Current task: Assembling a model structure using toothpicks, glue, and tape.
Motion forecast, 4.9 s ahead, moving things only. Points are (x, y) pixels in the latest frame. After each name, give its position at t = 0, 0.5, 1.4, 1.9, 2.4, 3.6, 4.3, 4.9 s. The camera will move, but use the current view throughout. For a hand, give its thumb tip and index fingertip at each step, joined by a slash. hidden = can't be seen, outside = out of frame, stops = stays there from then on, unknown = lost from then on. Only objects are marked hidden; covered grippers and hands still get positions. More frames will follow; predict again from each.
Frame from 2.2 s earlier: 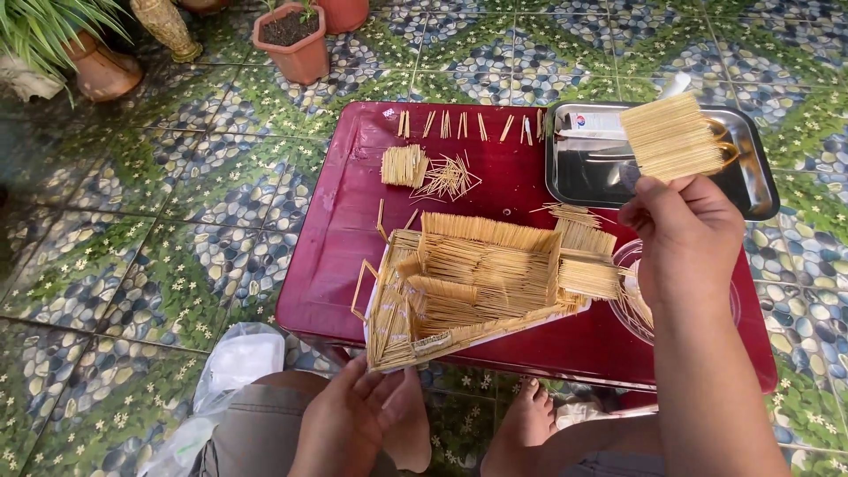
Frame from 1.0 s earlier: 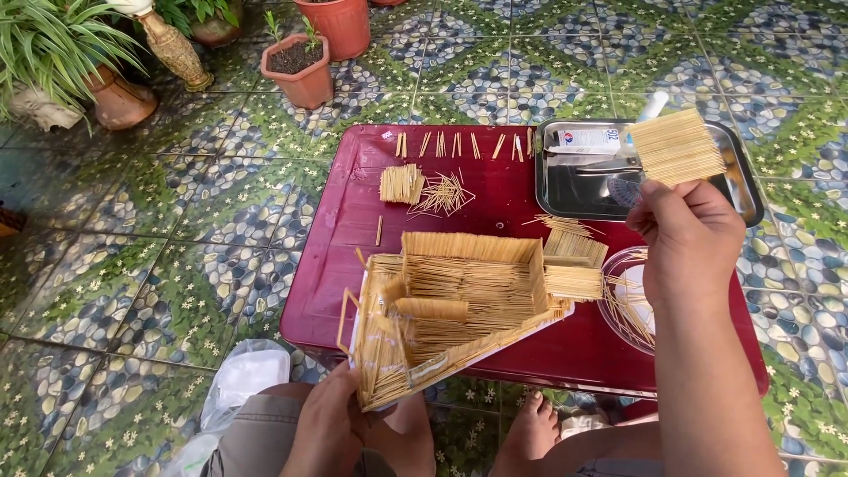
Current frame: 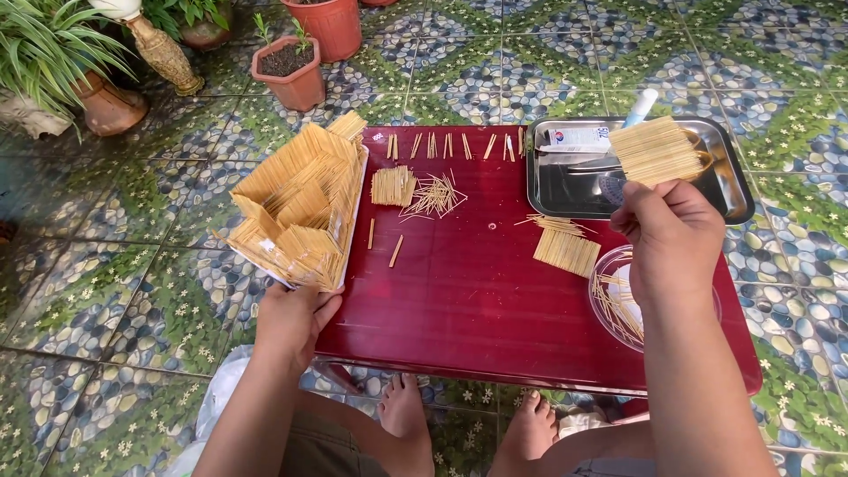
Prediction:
square toothpick panel: (656, 152) (640, 159) (434, 284) (434, 273) (433, 279) hidden hidden hidden
white and blue glue stick: (639, 110) (639, 110) (639, 110) (639, 110) (639, 110) (638, 122) (567, 178) (566, 180)
left hand: (309, 280)/(315, 281) (308, 315)/(294, 300) (460, 285)/(459, 275) (456, 268)/(458, 279) (449, 289)/(444, 295) (461, 277)/(465, 264) (457, 277)/(461, 266) (453, 276)/(456, 265)
right hand: (637, 189)/(643, 200) (623, 194)/(630, 208) (484, 296)/(484, 292) (495, 275)/(486, 272) (505, 266)/(498, 261) (638, 116)/(664, 106) (568, 178)/(583, 182) (643, 130)/(640, 122)

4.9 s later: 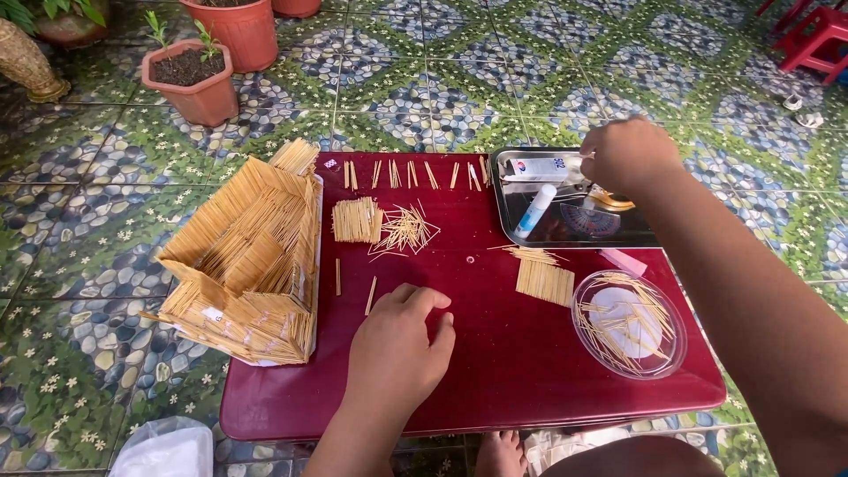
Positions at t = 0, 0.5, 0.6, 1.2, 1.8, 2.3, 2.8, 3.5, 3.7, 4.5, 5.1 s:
small clear tape roll: hidden hidden hidden (537, 262) (469, 311) (462, 310) stops
left hand: (441, 323)/(441, 310) (435, 320)/(435, 307) (434, 318)/(434, 306) (437, 303)/(448, 295) (464, 323)/(463, 284) (466, 317)/(458, 301) (464, 312)/(458, 299) stops
right hand: (594, 164)/(588, 156) (573, 180)/(588, 166) (571, 177)/(585, 165) (557, 272)/(539, 277) (491, 310)/(468, 318) (484, 325)/(473, 302) (478, 328)/(469, 292) (480, 322)/(477, 291) (476, 327)/(476, 291) (477, 328)/(484, 298) (475, 339)/(473, 292)

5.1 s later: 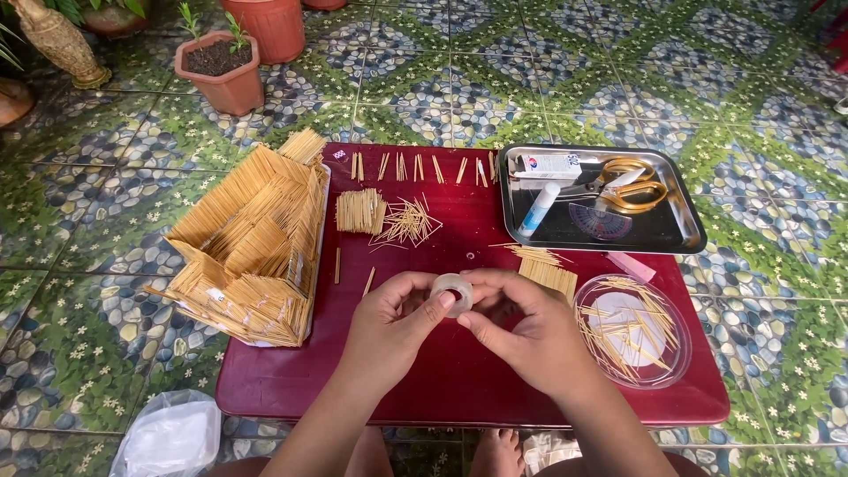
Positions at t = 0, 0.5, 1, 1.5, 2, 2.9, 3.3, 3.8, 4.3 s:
small clear tape roll: (452, 294) (447, 294) (449, 302) (457, 308) (450, 315) (449, 317) (449, 316) (457, 291) (453, 300)
right hand: (462, 328)/(463, 281) (461, 319)/(469, 289) (448, 333)/(455, 279) (444, 344)/(459, 292) (450, 345)/(447, 297) (447, 348)/(447, 300) (446, 347)/(447, 301) (465, 303)/(469, 275) (463, 318)/(457, 286)

